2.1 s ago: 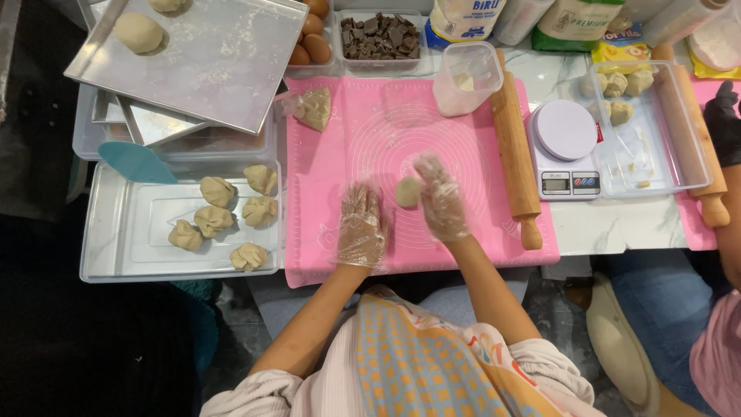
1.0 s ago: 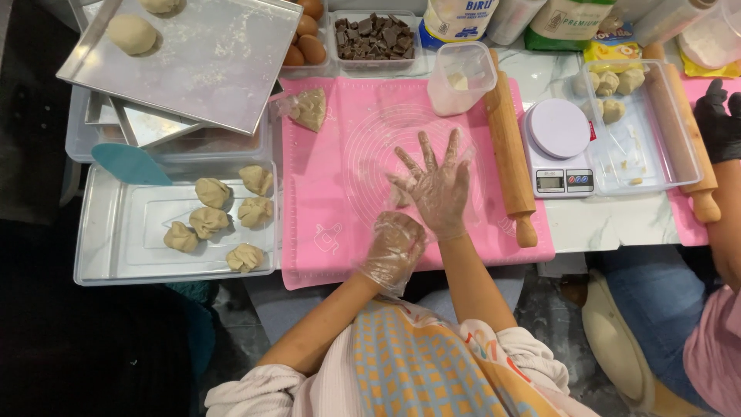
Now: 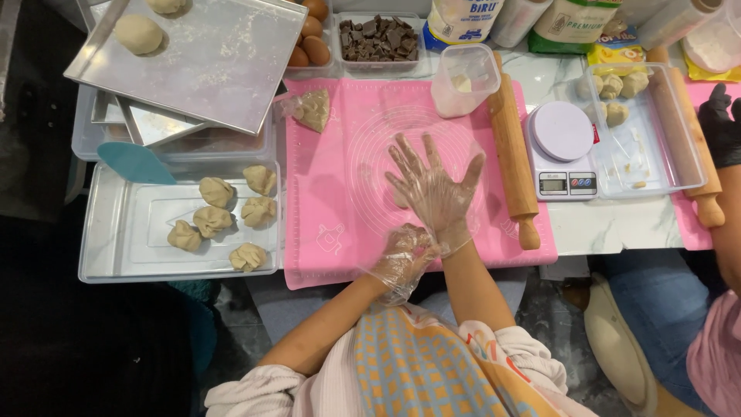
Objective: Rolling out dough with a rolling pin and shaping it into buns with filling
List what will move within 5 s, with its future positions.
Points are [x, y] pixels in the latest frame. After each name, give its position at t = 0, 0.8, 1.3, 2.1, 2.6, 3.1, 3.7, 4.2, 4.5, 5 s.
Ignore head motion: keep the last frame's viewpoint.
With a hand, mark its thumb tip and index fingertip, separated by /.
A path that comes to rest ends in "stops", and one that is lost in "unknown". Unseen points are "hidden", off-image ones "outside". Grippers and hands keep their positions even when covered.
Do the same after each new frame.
smooth round dough ball: [405, 193] [405, 193] [405, 193] [407, 194] [413, 191] [414, 174] [395, 174] [399, 180] [389, 183] [396, 184]
left hand: [443, 254]/[427, 251] [363, 172]/[316, 150] [284, 179]/[329, 139] [294, 208]/[319, 179] [296, 205]/[326, 179] [294, 203]/[330, 179] [332, 196]/[349, 168] [375, 186]/[395, 171] [357, 206]/[360, 182] [384, 194]/[380, 172]
right hand: [481, 158]/[425, 132] [367, 244]/[371, 219] [368, 251]/[357, 242] [414, 190]/[419, 177] [395, 195]/[399, 179] [403, 185]/[408, 170] [427, 151]/[413, 137] [418, 175]/[417, 152] [428, 159]/[415, 139] [424, 177]/[427, 155]

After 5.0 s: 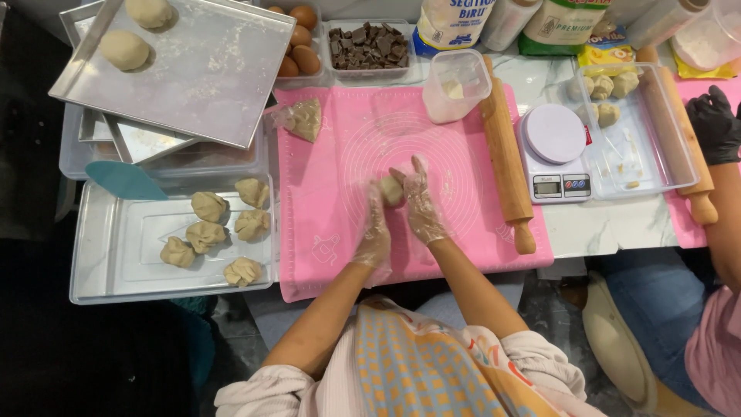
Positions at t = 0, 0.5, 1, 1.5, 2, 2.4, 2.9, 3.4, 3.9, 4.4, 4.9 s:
smooth round dough ball: [390, 190] [385, 192] [386, 192] [386, 191] [387, 191] [388, 190] [409, 190] [415, 191] stops
left hand: [378, 201]/[373, 179] [329, 209]/[337, 180] [337, 207]/[346, 179] [353, 208]/[359, 182] [354, 212]/[358, 182] [356, 211]/[360, 181] [378, 218]/[381, 192] [413, 198]/[414, 171] [368, 194]/[376, 163] [368, 195]/[373, 164] [384, 204]/[386, 172]
right hand: [418, 182]/[420, 159] [386, 209]/[372, 182] [385, 216]/[381, 184] [400, 205]/[387, 175] [413, 186]/[412, 155] [394, 213]/[393, 177] [444, 187]/[434, 160] [429, 187]/[445, 156] [423, 207]/[427, 166] [407, 220]/[409, 171] [439, 206]/[445, 165]

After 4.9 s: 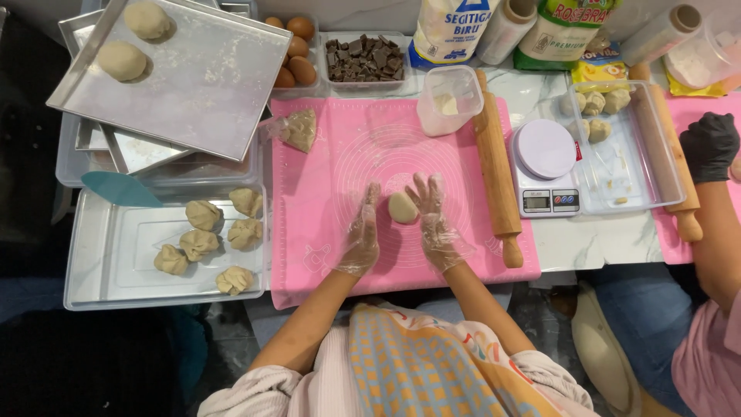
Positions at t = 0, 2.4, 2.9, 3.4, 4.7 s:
smooth round dough ball: [403, 207] [390, 201] [394, 201] [382, 204] [382, 195]
left hand: [371, 219]/[375, 186] [366, 208]/[360, 184] [383, 217]/[377, 190] [328, 209]/[328, 177] [377, 196]/[370, 186]
right hand: [426, 221]/[434, 180] [428, 197]/[425, 171] [423, 192]/[422, 168] [378, 214]/[387, 189] [372, 208]/[386, 179]

